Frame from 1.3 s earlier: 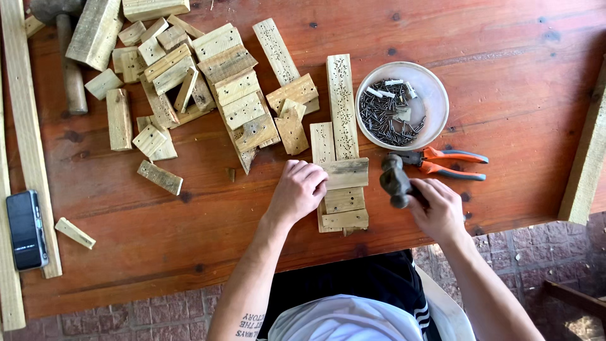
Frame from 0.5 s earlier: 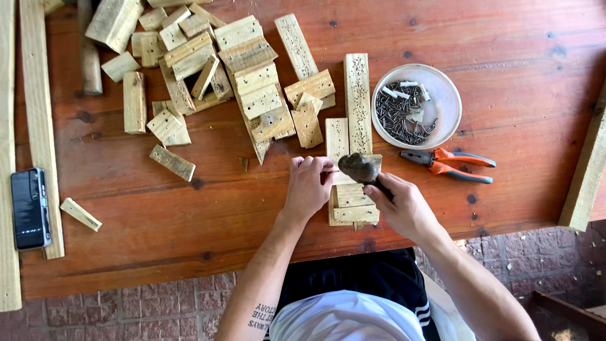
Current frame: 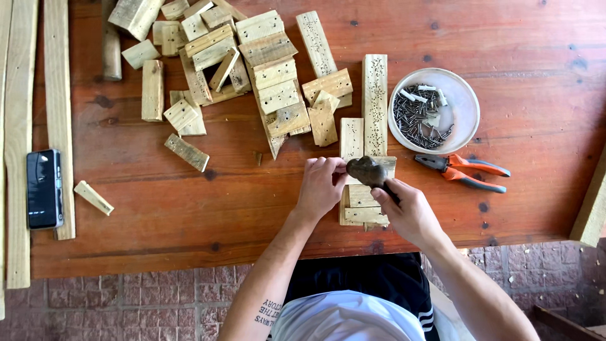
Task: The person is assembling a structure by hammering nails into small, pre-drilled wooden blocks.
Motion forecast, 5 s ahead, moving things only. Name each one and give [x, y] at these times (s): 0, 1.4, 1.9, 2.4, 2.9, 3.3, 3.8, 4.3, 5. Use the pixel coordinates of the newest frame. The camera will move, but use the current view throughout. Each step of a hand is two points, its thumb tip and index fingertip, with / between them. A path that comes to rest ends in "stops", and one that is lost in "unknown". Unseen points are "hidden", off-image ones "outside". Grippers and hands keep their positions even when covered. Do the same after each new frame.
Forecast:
ball-peen hammer with yellow handle: [373, 177] [433, 160] [415, 162] [396, 173] [389, 176] [386, 177] [411, 189] [430, 202] [424, 199]
wooden slat assembly with nailed blocks: [363, 180] [363, 180] [363, 180] [363, 180] [363, 180] [363, 180] [372, 168] [372, 171] [369, 181]
left hand: [348, 175]/[345, 167] [346, 188]/[344, 157] [346, 188]/[344, 158] [346, 189]/[344, 159] [346, 190]/[345, 161] [346, 189]/[345, 159] [349, 186]/[351, 161] [355, 177]/[356, 175] [328, 146]/[313, 141]
right hand: [374, 191]/[379, 202] [428, 165]/[409, 180] [416, 168]/[401, 183] [402, 166]/[387, 178] [394, 176]/[383, 185] [396, 178]/[384, 184] [415, 202]/[414, 208] [428, 209]/[432, 193] [416, 203]/[425, 192]

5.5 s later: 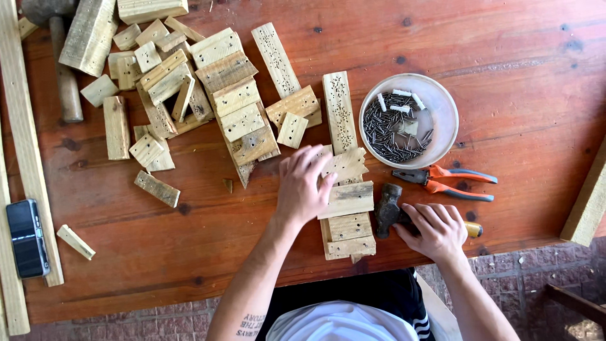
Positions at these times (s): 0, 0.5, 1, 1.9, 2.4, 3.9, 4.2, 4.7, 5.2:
tan wooden block with jagged end: [345, 166] [341, 165] [343, 167] [354, 174] stops
left hand: [334, 175]/[334, 163] [326, 171]/[334, 159] [329, 174]/[331, 153] [380, 131]/[383, 133] [382, 124]/[377, 130] [363, 152]/[363, 152] [384, 139]/[384, 135] [396, 122]/[395, 126] [404, 116]/[405, 124]

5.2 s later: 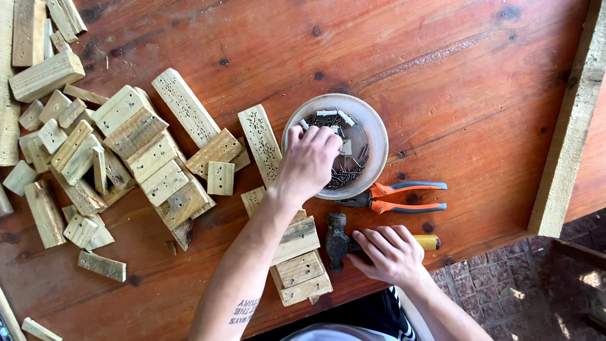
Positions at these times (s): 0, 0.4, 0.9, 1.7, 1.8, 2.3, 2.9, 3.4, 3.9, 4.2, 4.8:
ball-peen hammer with yellow handle: [354, 242] [353, 245] [351, 248] [328, 228] [318, 223] [340, 239] [340, 218] [342, 242] [356, 246] stops
left hand: [328, 147]/[334, 152] [288, 205]/[292, 201] [284, 213]/[295, 209] [293, 213]/[286, 206] [293, 212]/[286, 206] [278, 216]/[283, 204] [278, 218]/[283, 203] [278, 216]/[284, 201] [297, 196]/[299, 191] [337, 155]/[337, 156] [321, 148]/[328, 142]
right hand: [346, 251]/[355, 233] [347, 252]/[354, 236] [345, 253]/[350, 239] [334, 242]/[337, 248] [326, 237]/[329, 242] [342, 253]/[345, 274] [346, 230]/[347, 248] [348, 252]/[350, 251] [349, 254]/[353, 235] stops

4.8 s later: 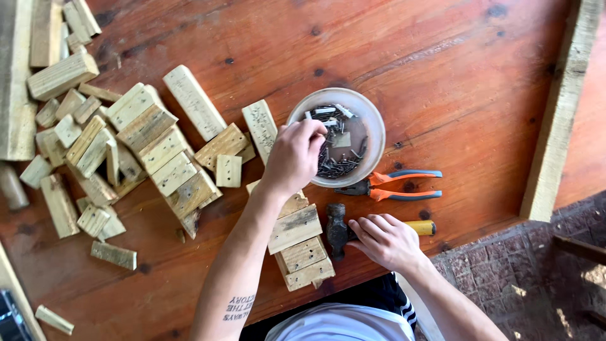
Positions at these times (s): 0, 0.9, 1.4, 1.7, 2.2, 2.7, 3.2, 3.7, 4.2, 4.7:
ball-peen hammer with yellow handle: [354, 230] [345, 233] [287, 215] [276, 213] [275, 213] [275, 219] [268, 217] [288, 218] [289, 211] [354, 212]
left hand: [322, 139]/[328, 133] [258, 212]/[259, 209] [259, 213]/[254, 211] [259, 214]/[250, 204] [262, 229]/[252, 206] [268, 221]/[255, 203] [269, 226]/[252, 200] [271, 221]/[237, 198] [269, 224]/[246, 200] [266, 219]/[268, 215]
right hand: [350, 239]/[352, 224] [343, 240]/[344, 223] [296, 224]/[307, 236] [280, 224]/[294, 228] [279, 225]/[285, 219] [281, 232]/[292, 239] [271, 228]/[274, 218] [293, 238]/[314, 261] [296, 222]/[307, 230] [361, 225]/[367, 234]

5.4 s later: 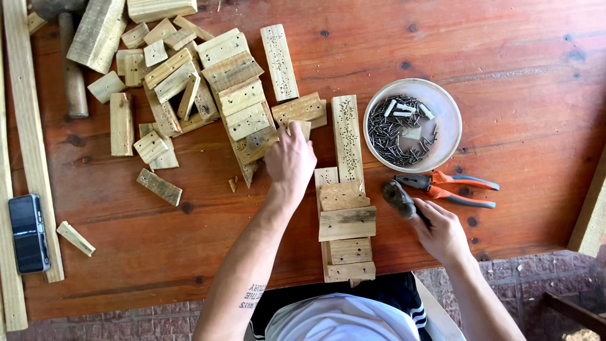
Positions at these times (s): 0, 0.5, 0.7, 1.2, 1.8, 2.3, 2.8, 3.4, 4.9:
small pale drilled wooden block: [299, 130] [339, 171] [337, 170] [342, 172] stops
left hand: [308, 145]/[292, 127] [332, 173]/[340, 160] [320, 164]/[337, 151] [329, 162]/[336, 150] [385, 137]/[392, 142] [399, 130]/[393, 141] [401, 132]/[396, 139] [403, 131]/[401, 133] [336, 167]/[340, 165]

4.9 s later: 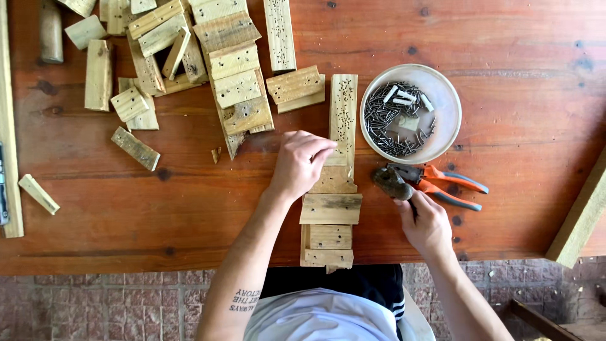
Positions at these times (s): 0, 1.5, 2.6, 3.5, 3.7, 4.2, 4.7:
ball-peen hammer with yellow handle: [400, 189] [375, 157] [383, 164] [384, 167] [382, 166] [378, 166] [378, 172]
left hand: [330, 150]/[335, 148] [339, 157]/[336, 147] [330, 149]/[335, 138] [339, 157]/[343, 154] [342, 157]/[340, 156] [334, 149]/[335, 126] [328, 154]/[332, 143]
right hand: [400, 199]/[403, 197] [370, 173]/[370, 171] [382, 180]/[381, 169] [381, 180]/[381, 185] [381, 181]/[379, 180] [376, 182]/[376, 173] [368, 188]/[370, 178]

